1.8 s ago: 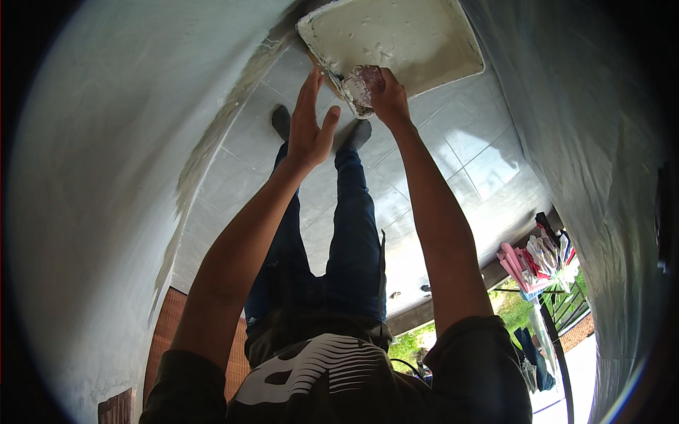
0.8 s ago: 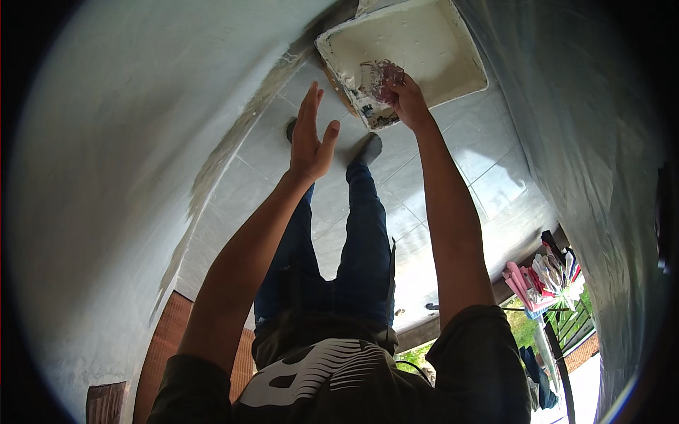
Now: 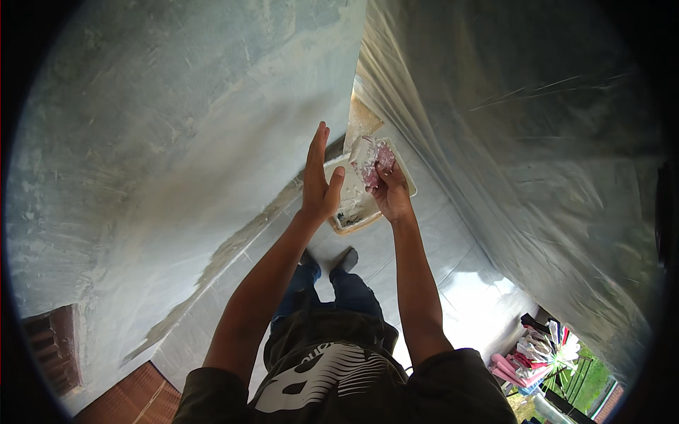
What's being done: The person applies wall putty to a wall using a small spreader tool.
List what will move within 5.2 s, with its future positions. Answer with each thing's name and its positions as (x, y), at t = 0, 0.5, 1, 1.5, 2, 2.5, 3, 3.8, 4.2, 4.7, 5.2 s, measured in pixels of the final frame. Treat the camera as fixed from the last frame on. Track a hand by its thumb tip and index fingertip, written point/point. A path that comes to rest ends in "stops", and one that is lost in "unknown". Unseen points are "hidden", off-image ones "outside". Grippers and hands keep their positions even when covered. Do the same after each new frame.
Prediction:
pink putty spreader: (372, 163) (379, 86) (372, 4) hidden hidden hidden hidden hidden hidden hidden hidden
left hand: (343, 166)/(320, 125) (313, 102)/(271, 21) (272, 18)/outside unknown
right hand: (380, 165)/(378, 148) (382, 100)/(383, 72) (378, 17)/outside unknown

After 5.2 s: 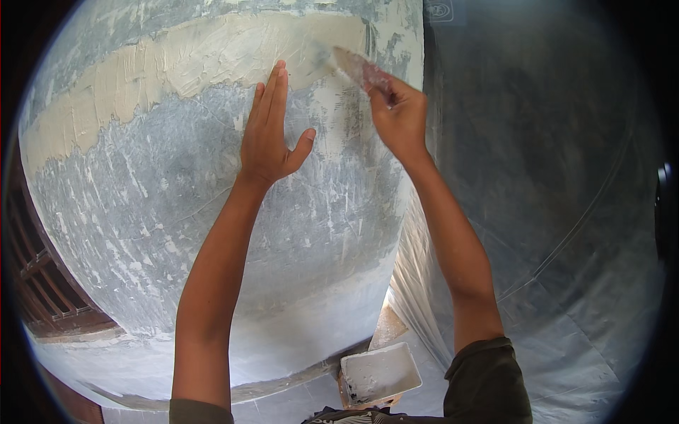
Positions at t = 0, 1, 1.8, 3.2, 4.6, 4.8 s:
pink putty spreader: (361, 71) (370, 27) (348, 84) (350, 50) (346, 42) (339, 72)
right hand: (374, 88)/(367, 71) (384, 53)/(377, 31) (370, 100)/(355, 84) (360, 74)/(355, 52) (361, 68)/(355, 42) (349, 97)/(344, 71)

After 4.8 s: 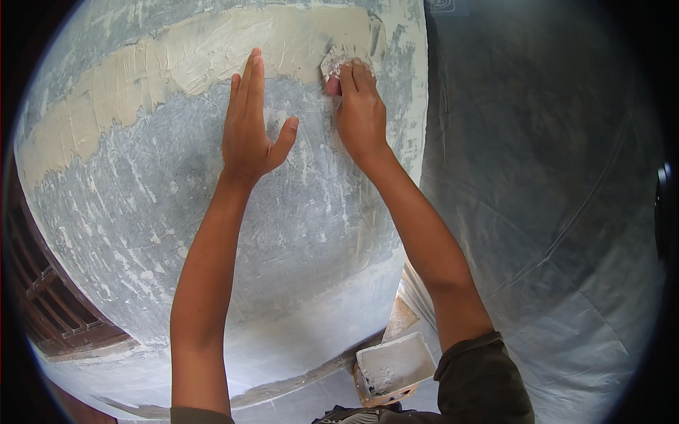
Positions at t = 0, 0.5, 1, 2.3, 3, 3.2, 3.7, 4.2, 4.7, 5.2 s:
pink putty spreader: (339, 67) (372, 39) (379, 70) (395, 28) (404, 48) (374, 58) (384, 63) (345, 116) (366, 80) (377, 103)
right hand: (351, 91)/(345, 65) (382, 69)/(376, 43) (381, 97)/(380, 76) (399, 44)/(394, 23) (410, 72)/(407, 47) (377, 79)/(381, 57) (391, 88)/(392, 61) (361, 145)/(358, 116) (370, 103)/(376, 80) (383, 128)/(378, 106)

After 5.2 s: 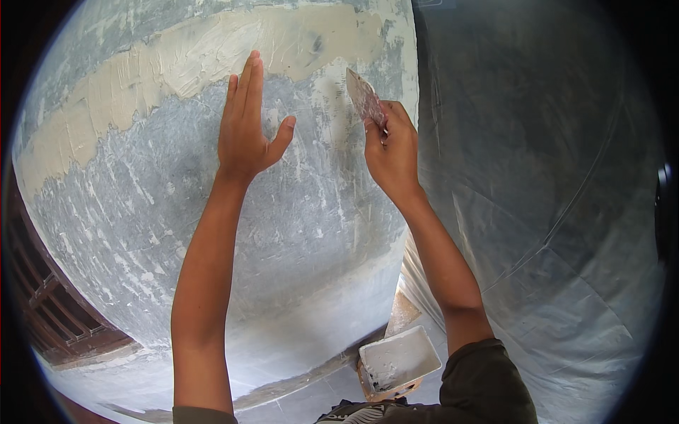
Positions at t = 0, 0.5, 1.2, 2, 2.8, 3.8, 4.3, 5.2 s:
pink putty spreader: (365, 98) (370, 103) (376, 93) (423, 146) (439, 268) (394, 372) (376, 370) (374, 366)
right hand: (371, 122)/(366, 101) (370, 122)/(368, 118) (372, 108)/(376, 116) (429, 155)/(423, 148) (445, 273)/(442, 268) (398, 374)/(401, 371) (382, 372)/(383, 369) (377, 367)/(378, 364)

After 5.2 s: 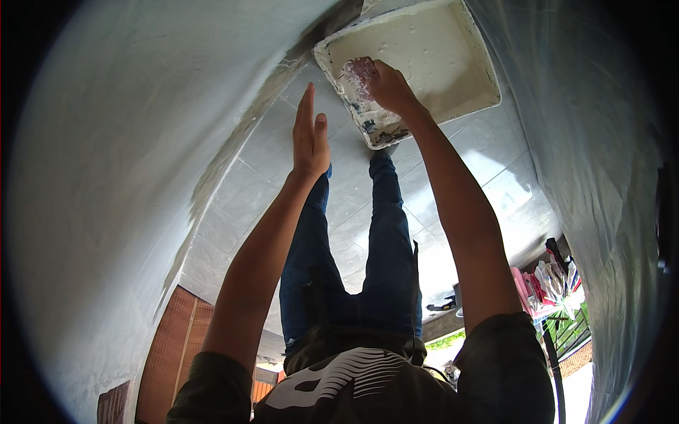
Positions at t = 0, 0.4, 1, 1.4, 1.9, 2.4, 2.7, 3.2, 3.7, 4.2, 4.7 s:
pink putty spreader: (360, 77) (359, 75) (371, 66) outside hidden hidden hidden hidden hidden hidden hidden
right hand: (368, 80)/(369, 71) (364, 75)/(364, 66) (384, 71)/(370, 55) unknown

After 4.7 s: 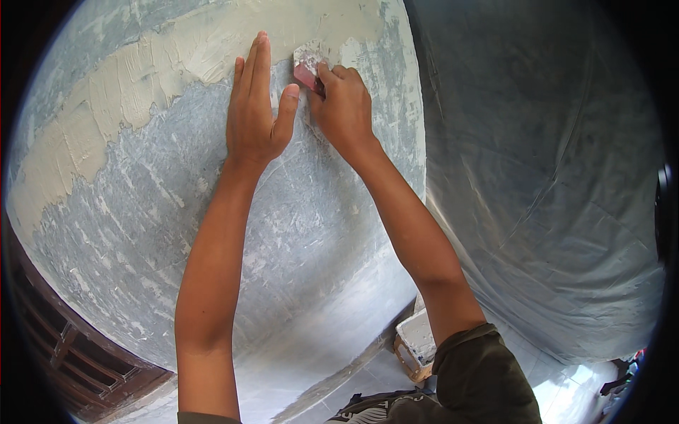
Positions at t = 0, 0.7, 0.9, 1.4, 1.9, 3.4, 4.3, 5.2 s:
pink putty spreader: (309, 66) (302, 42) (293, 54) (322, 23) (284, 60) (324, 34) (341, 22) (305, 38)
left hand: (289, 85)/(267, 36) (282, 87)/(250, 37) (267, 88)/(239, 38) (269, 94)/(240, 41) (242, 97)/(206, 46) (261, 93)/(224, 44) unknown
right hand: (319, 90)/(322, 75) (306, 64)/(311, 60) (296, 81)/(302, 76) (326, 40)/(331, 34) (284, 87)/(288, 76) (319, 61)/(319, 38) (346, 41)/(348, 18) (311, 61)/(316, 47)

